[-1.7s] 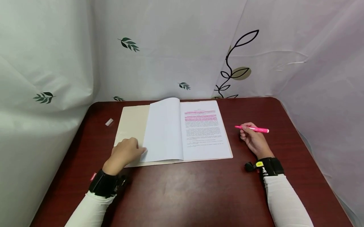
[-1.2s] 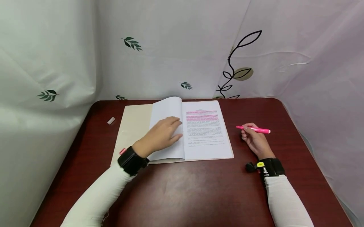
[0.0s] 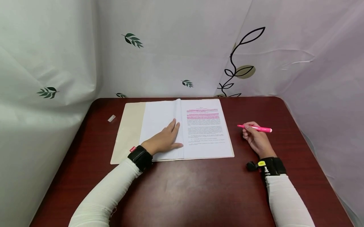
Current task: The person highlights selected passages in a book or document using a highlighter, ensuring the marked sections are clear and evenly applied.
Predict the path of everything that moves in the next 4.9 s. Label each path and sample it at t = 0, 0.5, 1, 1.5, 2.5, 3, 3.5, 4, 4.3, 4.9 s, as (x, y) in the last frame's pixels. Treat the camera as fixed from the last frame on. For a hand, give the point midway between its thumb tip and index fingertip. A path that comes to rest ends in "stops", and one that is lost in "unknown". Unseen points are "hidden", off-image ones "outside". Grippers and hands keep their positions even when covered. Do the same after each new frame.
pink highlighter: (255, 128) (255, 128) (254, 127) (242, 114) (212, 108) (206, 112) (204, 113) stops
right hand: (245, 126) (245, 125) (245, 124) (230, 112) (201, 109) (196, 114) (195, 116) (195, 117) stops

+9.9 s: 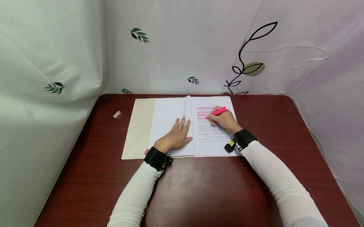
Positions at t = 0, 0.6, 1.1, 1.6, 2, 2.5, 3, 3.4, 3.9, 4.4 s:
pink highlighter: (217, 113) (219, 113) (219, 113) (221, 113) (223, 113) (225, 113) (225, 113) (226, 113) (228, 113) (229, 113)
right hand: (208, 117) (209, 117) (210, 117) (212, 117) (213, 117) (215, 117) (215, 117) (217, 117) stops

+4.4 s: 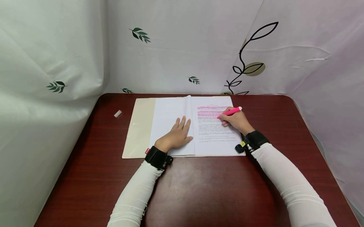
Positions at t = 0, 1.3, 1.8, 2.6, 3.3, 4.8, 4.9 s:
pink highlighter: (230, 113) (233, 113) (235, 113) (237, 113) (239, 113) (244, 113) (244, 113)
right hand: (220, 117) (223, 117) (225, 116) (227, 116) (229, 117) (233, 117) (233, 117)

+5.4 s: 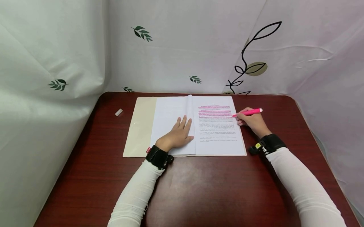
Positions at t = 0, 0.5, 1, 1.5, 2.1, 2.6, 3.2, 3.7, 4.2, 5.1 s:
pink highlighter: (248, 113) (246, 107) (228, 106) (213, 111) (211, 113) stops
right hand: (236, 114) (234, 108) (217, 107) (203, 114) (201, 117) stops

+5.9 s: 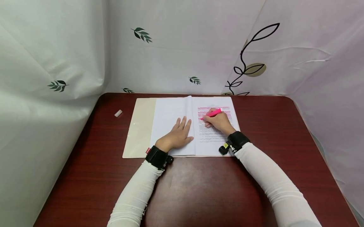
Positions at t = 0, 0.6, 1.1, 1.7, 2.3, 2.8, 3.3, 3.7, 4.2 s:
pink highlighter: (212, 114) (213, 114) (215, 114) (216, 114) (217, 114) (219, 114) stops
right hand: (202, 118) (204, 118) (205, 118) (206, 118) (208, 118) (209, 118) (210, 118) stops

